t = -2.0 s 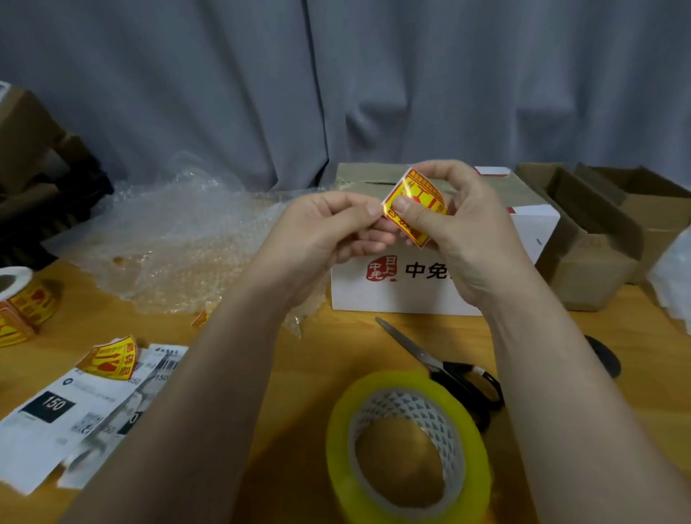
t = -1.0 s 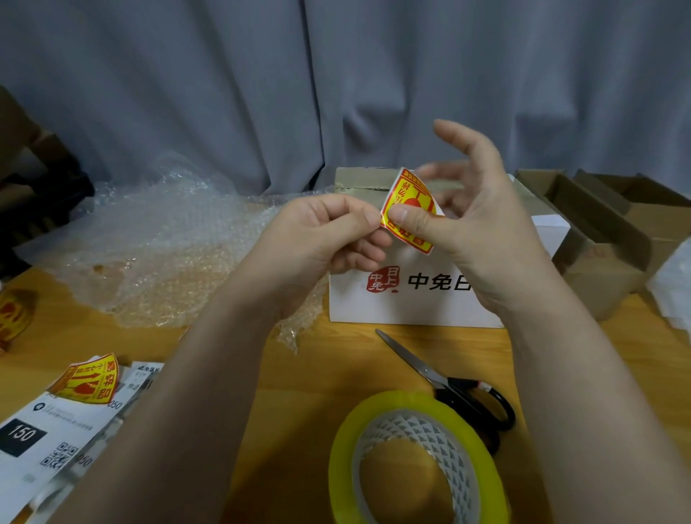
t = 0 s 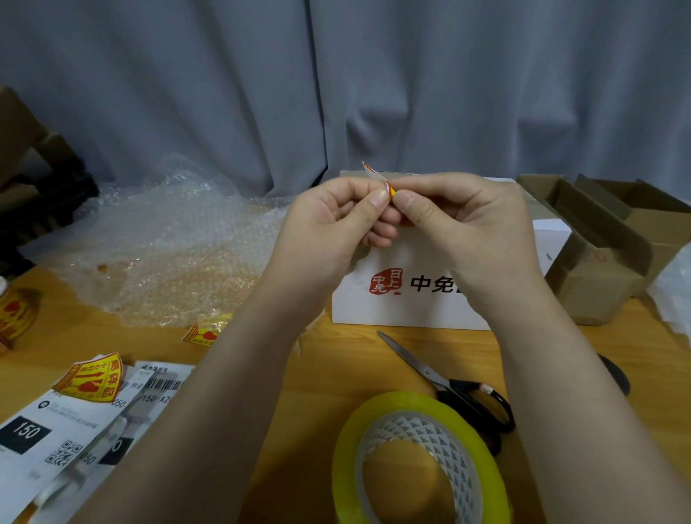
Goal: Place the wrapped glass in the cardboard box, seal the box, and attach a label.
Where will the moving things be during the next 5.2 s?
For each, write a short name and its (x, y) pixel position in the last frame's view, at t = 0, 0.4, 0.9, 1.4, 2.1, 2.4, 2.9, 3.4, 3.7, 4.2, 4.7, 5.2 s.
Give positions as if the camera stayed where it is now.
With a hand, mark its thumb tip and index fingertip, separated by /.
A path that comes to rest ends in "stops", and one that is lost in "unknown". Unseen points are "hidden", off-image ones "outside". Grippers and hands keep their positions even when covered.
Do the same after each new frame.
yellow and red fragile sticker: (382, 182) (385, 183) (394, 202) (409, 188) (438, 218) (416, 224) (412, 272) (412, 284) (401, 303) (408, 323) (401, 324) (399, 322)
small white sticker backing paper: hidden hidden hidden hidden hidden hidden hidden hidden (391, 302) (401, 324) (394, 324) (394, 325)
left hand: (382, 196)/(396, 204) (383, 193)/(398, 202) (384, 205)/(395, 209) (400, 193)/(408, 198) (443, 232)/(446, 244) (413, 247)/(424, 258) (412, 289)/(418, 306) (405, 306)/(415, 323) (379, 311)/(392, 327) (399, 305)/(405, 320) (391, 311)/(398, 331) (402, 294)/(401, 320)
right hand: (397, 193)/(386, 169) (399, 194)/(388, 172) (402, 198)/(387, 195) (416, 188)/(400, 172) (460, 223)/(442, 232) (435, 233)/(418, 246) (438, 278)/(412, 291) (419, 293)/(407, 310) (412, 293)/(408, 310) (421, 291)/(387, 314) (399, 293)/(393, 321) (409, 297)/(393, 307)

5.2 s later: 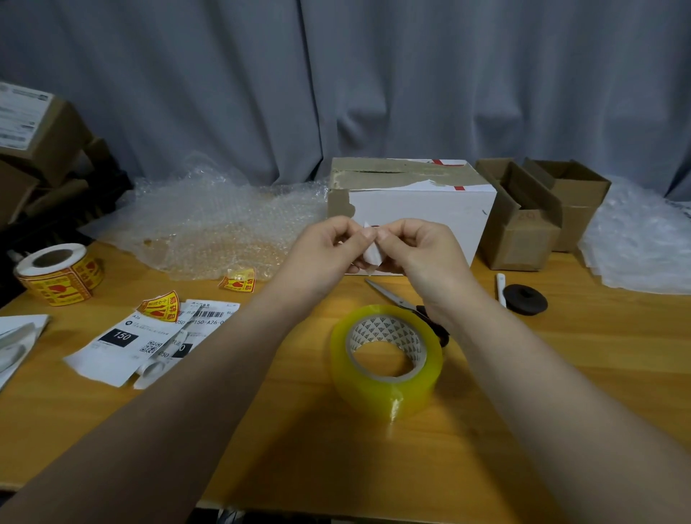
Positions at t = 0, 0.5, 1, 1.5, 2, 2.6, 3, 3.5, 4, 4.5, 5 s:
yellow and red fragile sticker: (371, 247) (375, 251) (372, 248) (372, 259) (368, 252) (375, 260) (377, 248) (380, 247) (380, 245) (389, 236) (389, 242)
small white sticker backing paper: (368, 250) (372, 255) (367, 250) (370, 263) (366, 255) (372, 263) (373, 248) (360, 246) (355, 244) (361, 234) (356, 242)
left hand: (372, 227)/(373, 246) (375, 231)/(374, 245) (362, 233)/(372, 247) (362, 229)/(367, 238) (358, 229)/(365, 240) (367, 232)/(367, 247) (372, 220)/(373, 246) (357, 240)/(357, 255) (345, 238)/(353, 249) (349, 223)/(350, 238) (344, 230)/(339, 245)
right hand: (378, 232)/(367, 239) (378, 235)/(365, 239) (371, 233)/(365, 245) (372, 236)/(361, 228) (370, 231)/(359, 224) (369, 230)/(363, 242) (379, 218)/(368, 235) (383, 228)/(382, 235) (391, 227)/(385, 235) (375, 243)/(382, 253) (385, 242)/(395, 250)

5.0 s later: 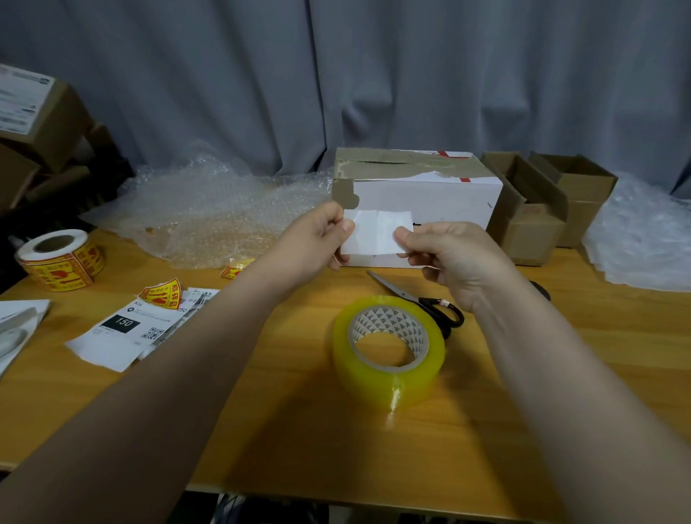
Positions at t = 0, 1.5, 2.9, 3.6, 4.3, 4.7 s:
yellow and red fragile sticker: (394, 232) (348, 275) (429, 194) (418, 213) stops
small white sticker backing paper: (360, 232) (313, 297) (310, 291) stops
left hand: (348, 220)/(343, 235) (369, 257)/(366, 274) (397, 179)/(381, 137) (407, 194)/(397, 170) (403, 205)/(396, 173) (409, 216)/(388, 182)
right hand: (389, 232)/(399, 240) (378, 265)/(360, 262) (429, 187)/(433, 192) (409, 205)/(417, 217) (419, 194)/(430, 221) (416, 209)/(417, 171)

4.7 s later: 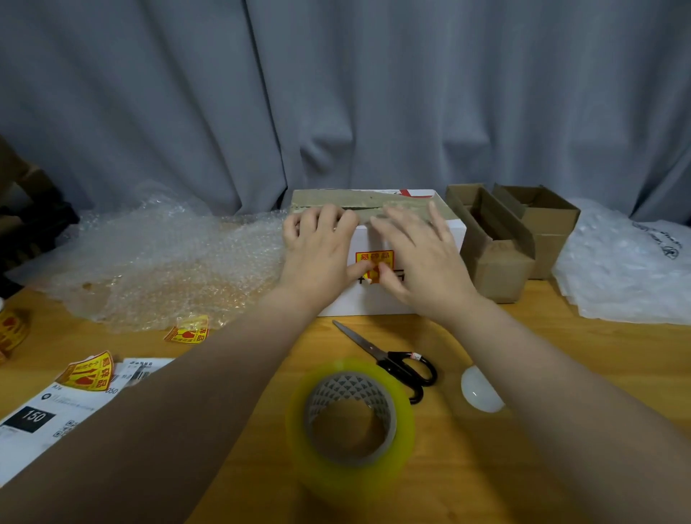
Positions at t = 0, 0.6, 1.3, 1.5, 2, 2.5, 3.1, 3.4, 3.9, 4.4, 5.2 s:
white shipping label marked 150: (38, 421) (38, 421) (38, 421) (38, 421) (55, 417) (135, 381) (263, 328) (284, 317) (280, 271) (287, 342) (278, 328)
curled yellow and red fragile sticker: (89, 372) (89, 372) (89, 372) (89, 372) (89, 372) (152, 330) (192, 368) stops
left hand: (372, 263)/(347, 228) (374, 261)/(343, 223) (266, 284)/(280, 246) (150, 387)/(173, 340) (101, 422)/(82, 321) (186, 351)/(172, 309) (184, 276)/(191, 275) (257, 278)/(256, 281) (291, 264)/(303, 271) (292, 259)/(306, 255) (274, 273)/(275, 283)
right hand: (378, 257)/(376, 217) (376, 261)/(392, 216) (308, 282)/(298, 247) (231, 342)/(232, 325) (147, 376)/(166, 347) (185, 348)/(176, 342) (275, 275)/(277, 292) (291, 261)/(294, 276) (309, 264)/(310, 250) (311, 259)/(301, 229) (306, 251)/(297, 261)

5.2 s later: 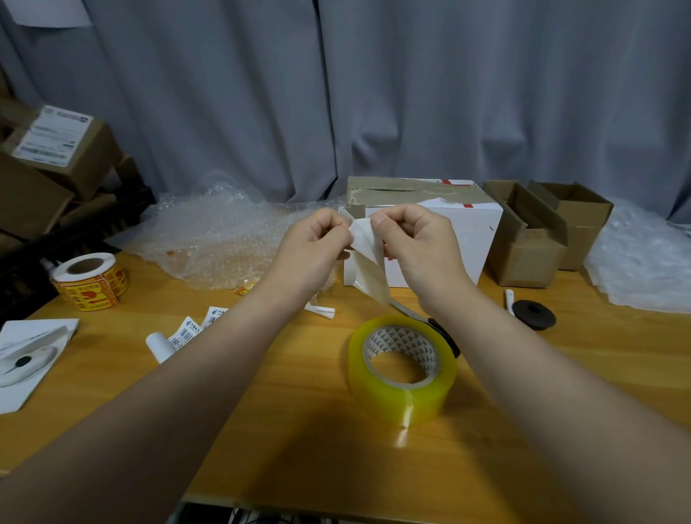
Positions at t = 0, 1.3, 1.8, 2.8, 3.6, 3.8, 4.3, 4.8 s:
white shipping label marked 150: (368, 257) (374, 249) (374, 240) (388, 233) (399, 225) (396, 221) (398, 216) (383, 152)
large white label backing sheet: (365, 272) (359, 272) (354, 254) (346, 245) (320, 248) (312, 245) (274, 248) (256, 283)
left hand: (348, 233)/(351, 238) (353, 240)/(350, 254) (357, 218)/(357, 227) (328, 232)/(327, 244) (283, 251)/(280, 253) (271, 246)/(268, 250) (262, 229)/(262, 231) (386, 181)/(395, 215)
right hand: (375, 215)/(368, 222) (382, 227)/(374, 236) (382, 224)/(364, 220) (396, 214)/(385, 232) (436, 199)/(418, 216) (443, 192)/(424, 213) (419, 196)/(403, 206) (369, 209)/(368, 222)

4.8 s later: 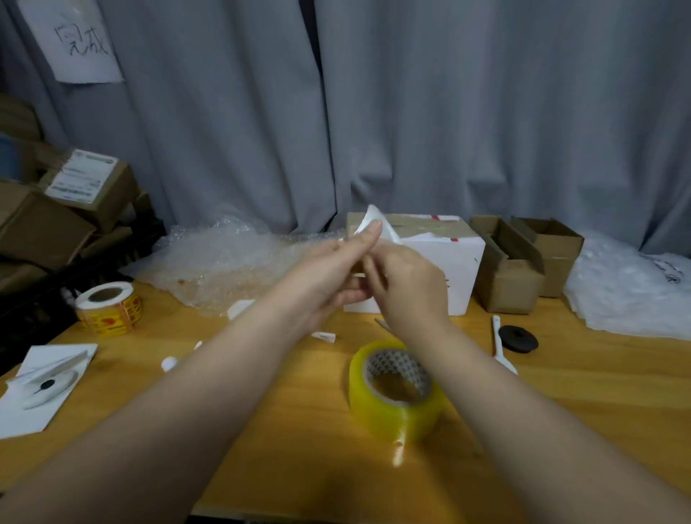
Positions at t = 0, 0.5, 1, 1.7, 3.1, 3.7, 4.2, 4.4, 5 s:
white shipping label marked 150: (377, 226) (380, 193) (400, 196) (400, 223) (401, 227) (407, 220) (400, 230) (407, 228) (407, 228)
left hand: (380, 225)/(388, 252) (367, 208)/(357, 206) (380, 199)/(374, 189) (379, 213)/(367, 219) (381, 220)/(365, 225) (352, 201)/(359, 220) (385, 229)/(381, 218) (370, 230)/(369, 216) (392, 257)/(390, 218)
right hand: (366, 248)/(365, 258) (395, 210)/(390, 192) (432, 196)/(422, 190) (432, 214)/(426, 217) (379, 239)/(399, 221) (337, 239)/(348, 214) (418, 226)/(410, 214) (436, 231)/(432, 215) (427, 250)/(442, 223)

